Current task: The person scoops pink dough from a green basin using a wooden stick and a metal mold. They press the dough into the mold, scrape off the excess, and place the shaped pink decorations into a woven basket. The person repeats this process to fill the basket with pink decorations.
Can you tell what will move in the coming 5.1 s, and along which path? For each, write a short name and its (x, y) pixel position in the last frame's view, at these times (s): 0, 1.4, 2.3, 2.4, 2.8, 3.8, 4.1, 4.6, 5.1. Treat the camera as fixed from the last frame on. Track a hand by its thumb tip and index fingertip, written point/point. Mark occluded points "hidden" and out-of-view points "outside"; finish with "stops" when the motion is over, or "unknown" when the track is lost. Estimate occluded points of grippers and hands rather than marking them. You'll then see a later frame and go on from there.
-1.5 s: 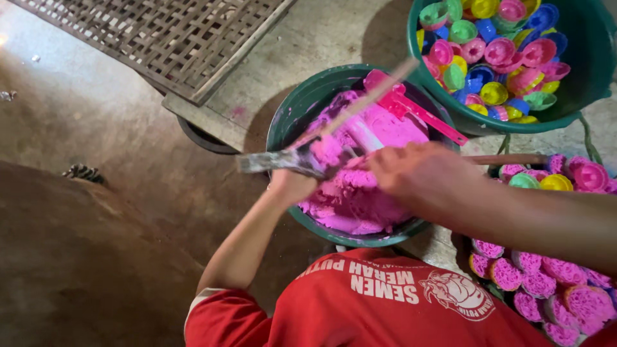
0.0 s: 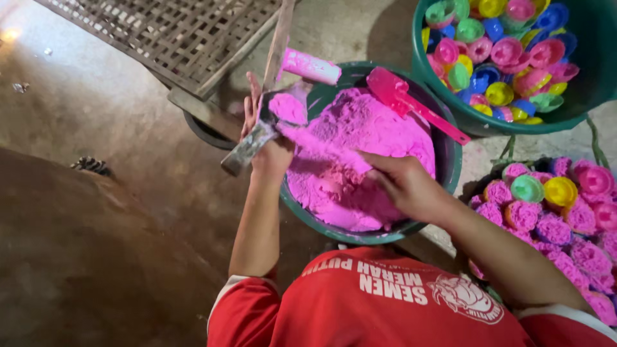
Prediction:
wooden dough press with brass tube: (282, 108) (574, 279) outside outside outside outside outside outside outside
flat wooden stick: (342, 157) (399, 140) stops
left hand: (301, 119)/(282, 94) (561, 297)/(567, 268) outside outside (585, 153)/(603, 152) (593, 133)/(609, 141) (599, 124)/(612, 139) (602, 140)/outside (568, 215)/(603, 195)
right hand: (373, 175)/(359, 150) outside outside outside outside outside outside outside outside

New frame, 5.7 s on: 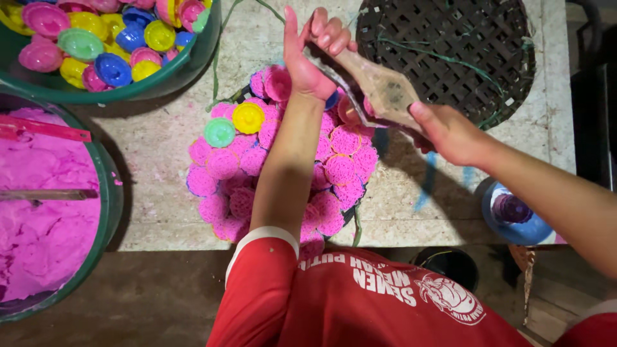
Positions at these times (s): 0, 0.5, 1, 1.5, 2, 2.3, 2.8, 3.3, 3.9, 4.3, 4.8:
wooden dough press with brass tube: (384, 96) (385, 95) (390, 86) (388, 85) (398, 81) (457, 84) (504, 146) (514, 152) (358, 289) (254, 335) outside
left hand: (286, 10)/(313, 36) (297, 2)/(320, 31) outside/(327, 23) outside/(333, 18) (344, 41)/(346, 37) (326, 113)/(336, 86) (338, 112)/(375, 91) (333, 110)/(379, 80) (356, 312)/(373, 274) (201, 325)/(223, 298) outside
right hand: (420, 103)/(416, 135) (414, 104)/(414, 131) (418, 99)/(417, 124) (423, 96)/(421, 129) (427, 99)/(419, 121) (474, 120)/(436, 133) (509, 186)/(472, 163) (515, 192)/(479, 164) (396, 289)/(399, 230) outside/(317, 298) outside

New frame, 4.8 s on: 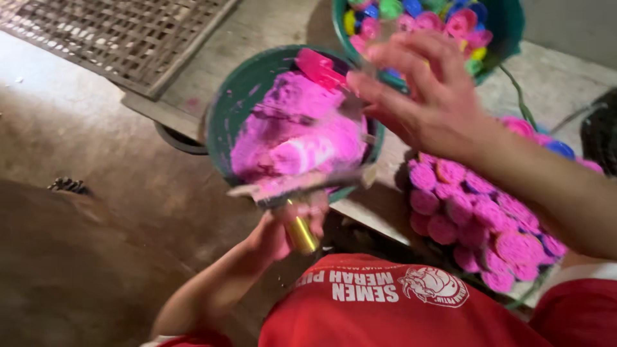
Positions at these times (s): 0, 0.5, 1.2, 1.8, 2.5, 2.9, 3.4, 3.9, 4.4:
wooden dough press with brass tube: (304, 178) (238, 151) (230, 126) (280, 139) (268, 136) (250, 135) (260, 148) (233, 124) (238, 115)
flat wooden stick: (294, 118) (323, 122) (358, 197) (349, 121) (348, 124) (383, 118) (381, 134) (378, 123) (311, 134)
left hand: (300, 210)/(320, 194) (258, 157)/(259, 158) (249, 127)/(241, 122) (293, 148)/(280, 118) (274, 142)/(258, 114) (264, 141)/(258, 128) (277, 160)/(263, 131) (248, 130)/(236, 108) (261, 123)/(239, 97)
right hand: (386, 114)/(379, 96) (356, 135)/(335, 122) (356, 202)/(343, 186) (331, 138)/(316, 127) (317, 142)/(310, 132) (382, 133)/(368, 122) (353, 148)/(343, 140) (353, 136)/(331, 115) (320, 144)/(304, 121)

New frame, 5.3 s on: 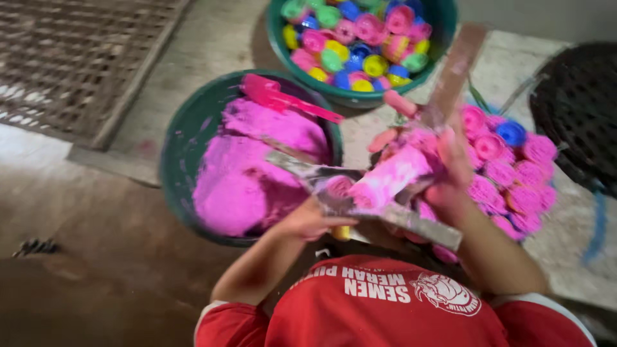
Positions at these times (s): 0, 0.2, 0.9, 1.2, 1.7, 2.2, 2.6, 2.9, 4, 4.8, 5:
wooden dough press with brass tube: (371, 188) (398, 219) outside outside (591, 167) (587, 161) (584, 154) (584, 156) outside (584, 123) (579, 125)
left hand: (364, 218)/(371, 191) (387, 240)/(393, 218) outside (585, 138)/(602, 135) (533, 94)/(543, 97) (534, 86)/(543, 91) (535, 80)/(544, 86) (540, 82)/(548, 87) (505, 154)/(544, 139) (534, 60)/(534, 73) (529, 66)/(528, 78)
right hand: (453, 143)/(414, 94) (477, 246)/(493, 219) outside outside/(612, 251) outside/(592, 203) outside/(591, 197) outside/(607, 206) outside/(605, 216) outside outside/(613, 176) outside/(615, 174)

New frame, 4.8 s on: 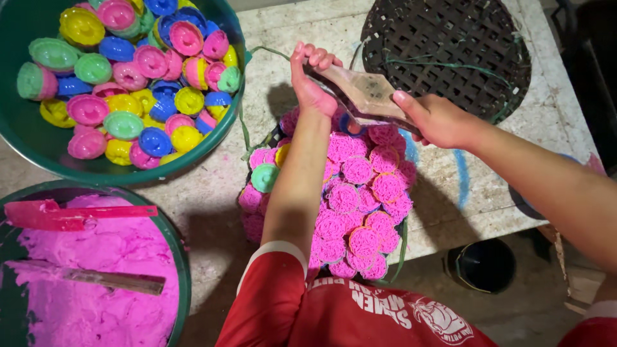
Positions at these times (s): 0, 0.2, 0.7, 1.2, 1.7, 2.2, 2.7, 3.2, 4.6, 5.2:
wooden dough press with brass tube: (369, 96) (368, 97) (372, 93) (371, 86) (368, 79) (394, 71) (314, 93) outside outside outside
flat wooden stick: (87, 276) (87, 276) (87, 276) (87, 276) (87, 276) (87, 276) (87, 276) (87, 276) (41, 262) (19, 255)
left hand: (297, 45)/(306, 59) (299, 51)/(306, 63) (305, 44)/(310, 57) (308, 34)/(310, 47) (312, 18)/(317, 29) (334, 84)/(330, 86) (289, 133)/(283, 87) outside outside outside
right hand: (399, 94)/(414, 136) (396, 95)/(415, 131) (401, 90)/(417, 124) (399, 85)/(408, 110) (404, 80)/(409, 106) (425, 84)/(421, 113) (383, 134)/(380, 130) outside (73, 255)/(61, 255) (67, 238)/(5, 244)

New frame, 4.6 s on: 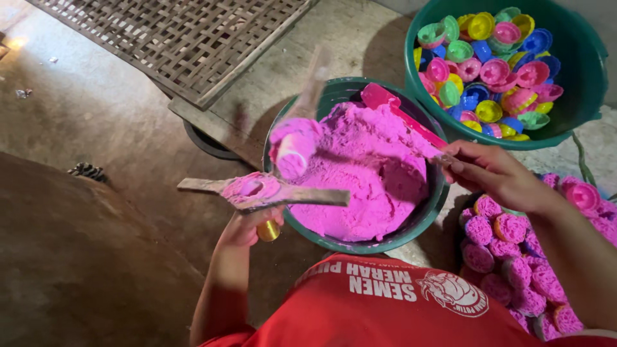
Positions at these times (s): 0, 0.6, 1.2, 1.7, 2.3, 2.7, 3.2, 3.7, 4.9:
wooden dough press with brass tube: (268, 178) (312, 166) (352, 152) (333, 153) (331, 150) (290, 136) (281, 135) (287, 130) (306, 117)
flat wooden stick: (439, 154) (434, 141) (418, 161) (423, 166) (377, 140) (386, 179) (374, 173) (372, 173) (373, 146)
left hand: (275, 214)/(277, 213) (327, 193)/(330, 178) (370, 183)/(368, 172) (323, 136)/(317, 106) (348, 160)/(339, 134) (316, 151)/(311, 142) (305, 147)/(301, 137) (310, 140)/(298, 125) (326, 132)/(318, 112)
right hand: (449, 166)/(433, 159) (443, 154)/(429, 130) (418, 171)/(413, 157) (445, 176)/(432, 158) (428, 183)/(394, 138) (415, 207)/(402, 189) (398, 187)/(392, 203) (394, 190)/(391, 203) (391, 173)/(386, 153)

